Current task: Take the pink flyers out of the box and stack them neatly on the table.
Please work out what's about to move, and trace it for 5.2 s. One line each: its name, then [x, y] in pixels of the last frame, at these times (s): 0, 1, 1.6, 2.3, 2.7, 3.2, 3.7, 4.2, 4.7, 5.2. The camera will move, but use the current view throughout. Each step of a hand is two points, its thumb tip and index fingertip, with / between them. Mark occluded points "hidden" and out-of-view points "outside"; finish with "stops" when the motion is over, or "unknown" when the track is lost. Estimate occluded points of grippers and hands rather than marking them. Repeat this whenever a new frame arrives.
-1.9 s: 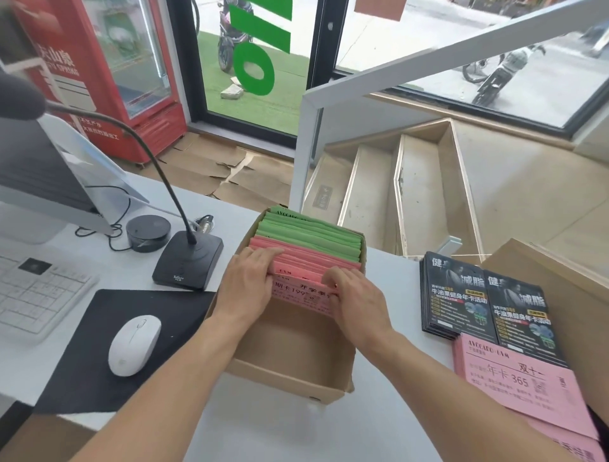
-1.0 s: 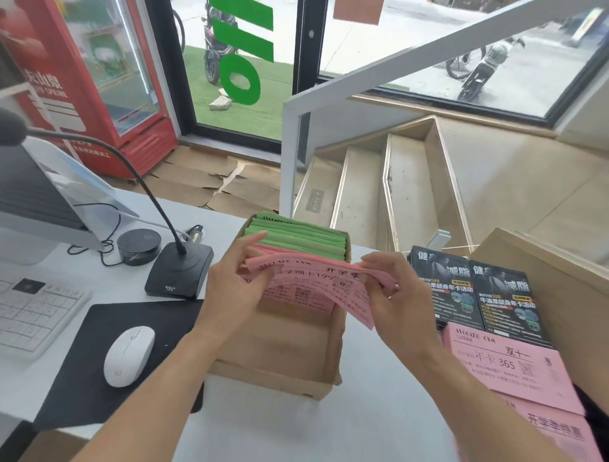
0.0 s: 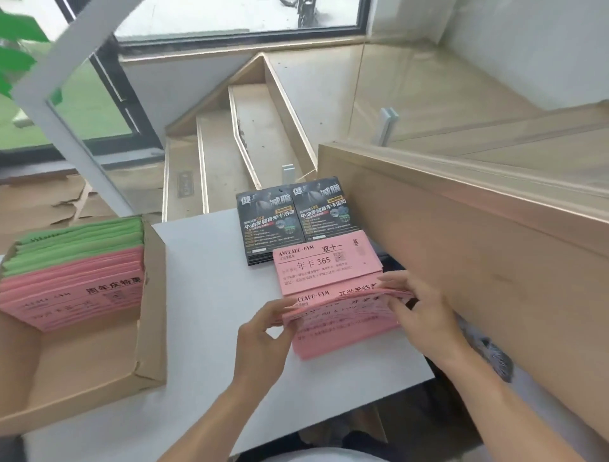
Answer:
bunch of pink flyers (anniversary offer): [78, 301] [78, 301] [78, 301] [78, 301] [78, 301] [74, 301] [66, 302] [69, 302] [69, 305] [61, 307]
left hand: [299, 323]/[298, 305] [318, 340]/[280, 303] [331, 330]/[304, 299] [175, 312]/[166, 294] [31, 312]/[9, 274] [35, 310]/[16, 263] [36, 301]/[3, 265] [48, 308]/[47, 295] stops
right hand: [385, 301]/[378, 278] [384, 329]/[373, 299] [365, 327]/[366, 294] [217, 318]/[212, 295] [111, 295]/[99, 277] [139, 293]/[107, 292] [131, 291]/[105, 283] [123, 295]/[91, 285] [124, 292]/[94, 286] [115, 308]/[80, 299]

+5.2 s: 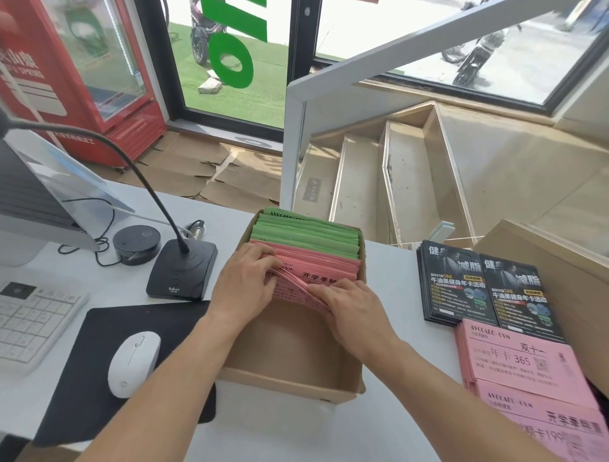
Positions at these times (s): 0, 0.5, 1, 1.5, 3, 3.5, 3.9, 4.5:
bunch of pink flyers (anniversary offer): [299, 290] [327, 282] outside outside outside outside hidden hidden
bunch of pink flyers (199 offer): [316, 274] [316, 274] [316, 274] [316, 274] [316, 274] [316, 274] [316, 274] [295, 287]
left hand: [274, 280]/[277, 267] [291, 275]/[293, 259] [499, 461]/[500, 451] outside outside [387, 389]/[377, 349] [273, 281]/[275, 238] [268, 281]/[271, 238]
right hand: [328, 309]/[309, 288] [380, 287]/[368, 263] outside outside outside [415, 427]/[406, 391] [334, 291]/[327, 265] [331, 297]/[316, 281]

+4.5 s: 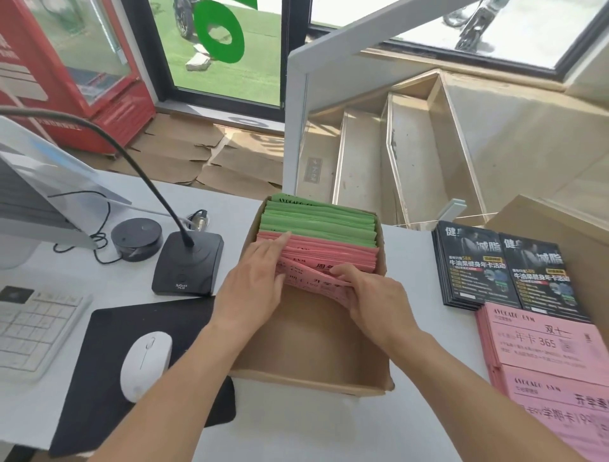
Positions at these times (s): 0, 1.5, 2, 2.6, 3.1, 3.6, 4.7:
bunch of pink flyers (199 offer): [312, 280] outside outside outside stops
bunch of pink flyers (anniversary offer): hidden [320, 277] [320, 277] [320, 277] [320, 277] [313, 275] [569, 414]
left hand: [281, 274]/[284, 229] outside/[507, 438] outside/[553, 457] outside/[537, 444] [297, 294]/[285, 242] [279, 292]/[279, 244] [469, 397]/[479, 387]
right hand: [350, 288]/[333, 272] outside outside outside [376, 314]/[363, 281] [365, 300]/[342, 277] [597, 400]/outside

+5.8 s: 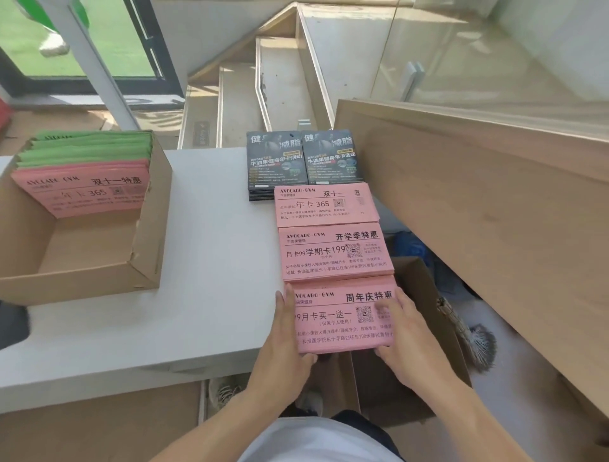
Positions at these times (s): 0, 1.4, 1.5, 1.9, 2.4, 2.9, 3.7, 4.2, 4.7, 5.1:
bunch of pink flyers (anniversary offer): [343, 315] [366, 307] stops
bunch of pink flyers (365 offer): [84, 191] [84, 191] [84, 191] [84, 191] [89, 197] [90, 195] [96, 205] [137, 206] [202, 290] [208, 294]
left hand: [312, 347]/[284, 281] [58, 225]/[35, 201] [25, 212]/[0, 185] [56, 199]/[40, 161] [44, 203]/[55, 197] [42, 204]/[47, 185] [42, 203]/[48, 196] [70, 210]/[48, 198] [157, 312]/[145, 302] [160, 309]/[139, 288]
right hand: [370, 343]/[374, 299] [160, 264]/[151, 237] [134, 240]/[122, 213] [124, 193]/[112, 165] [135, 197]/[108, 188] [132, 195]/[100, 174] [121, 195]/[95, 178] [169, 193]/[135, 163] [233, 275]/[213, 252] [247, 276]/[229, 250]

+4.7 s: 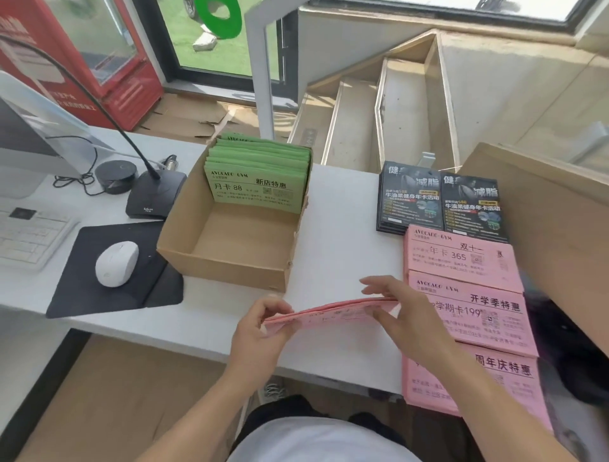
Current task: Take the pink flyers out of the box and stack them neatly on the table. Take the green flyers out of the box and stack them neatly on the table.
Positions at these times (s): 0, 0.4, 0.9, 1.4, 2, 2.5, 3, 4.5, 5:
bunch of pink flyers (365 offer): [331, 311] [335, 318] [447, 373] [478, 386] [485, 384] [480, 359] stops
bunch of green flyers (88 offer): [255, 188] [255, 188] [255, 188] [255, 188] [255, 188] [255, 188] [255, 188] [243, 180] [244, 181]
left hand: [299, 324]/[292, 311] [299, 321]/[289, 296] [397, 353]/[378, 300] [449, 398]/[408, 318] [464, 414]/[434, 320] [357, 311]/[350, 275] [230, 204]/[224, 174] [214, 176]/[211, 136] [214, 175]/[217, 150]
right hand: [371, 310]/[362, 284] [381, 314]/[372, 284] [499, 357]/[511, 322] [529, 395]/[559, 372] [506, 424]/[526, 375] [383, 329]/[386, 295] [281, 226]/[280, 196] [276, 189]/[265, 155] [279, 189]/[262, 162]

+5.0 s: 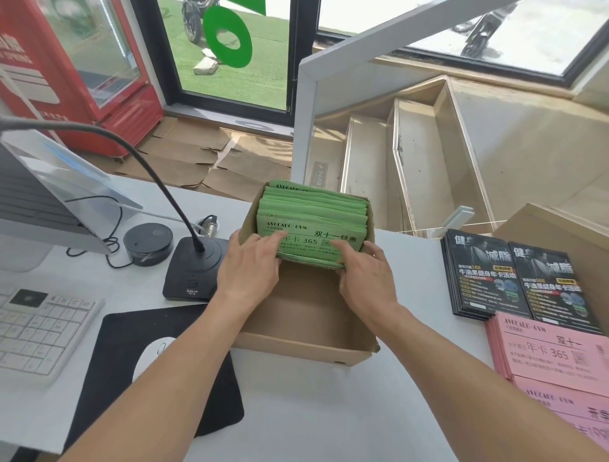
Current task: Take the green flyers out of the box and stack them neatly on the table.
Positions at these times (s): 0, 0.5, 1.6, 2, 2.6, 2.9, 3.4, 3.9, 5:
bunch of green flyers (88 offer): [309, 260] [421, 255] [439, 347] [439, 342] [450, 334] [427, 336] stops
bunch of green flyers (365 offer): [310, 238] [310, 238] [310, 238] [310, 238] [310, 238] [310, 238] [310, 238] [317, 254] [346, 244]
left hand: [278, 255]/[282, 225] [365, 259]/[369, 253] [393, 326]/[419, 282] [419, 357]/[397, 307] [442, 344]/[429, 300] [374, 242]/[369, 206] [294, 255]/[290, 205] [290, 251]/[287, 204] [315, 231]/[307, 223]
right hand: [354, 274]/[334, 239] [478, 262]/[501, 240] [483, 355]/[469, 319] [464, 406]/[447, 369] [464, 359]/[447, 330] [417, 288]/[405, 263] [350, 265]/[338, 235] [349, 269]/[333, 228] [393, 252]/[372, 225]

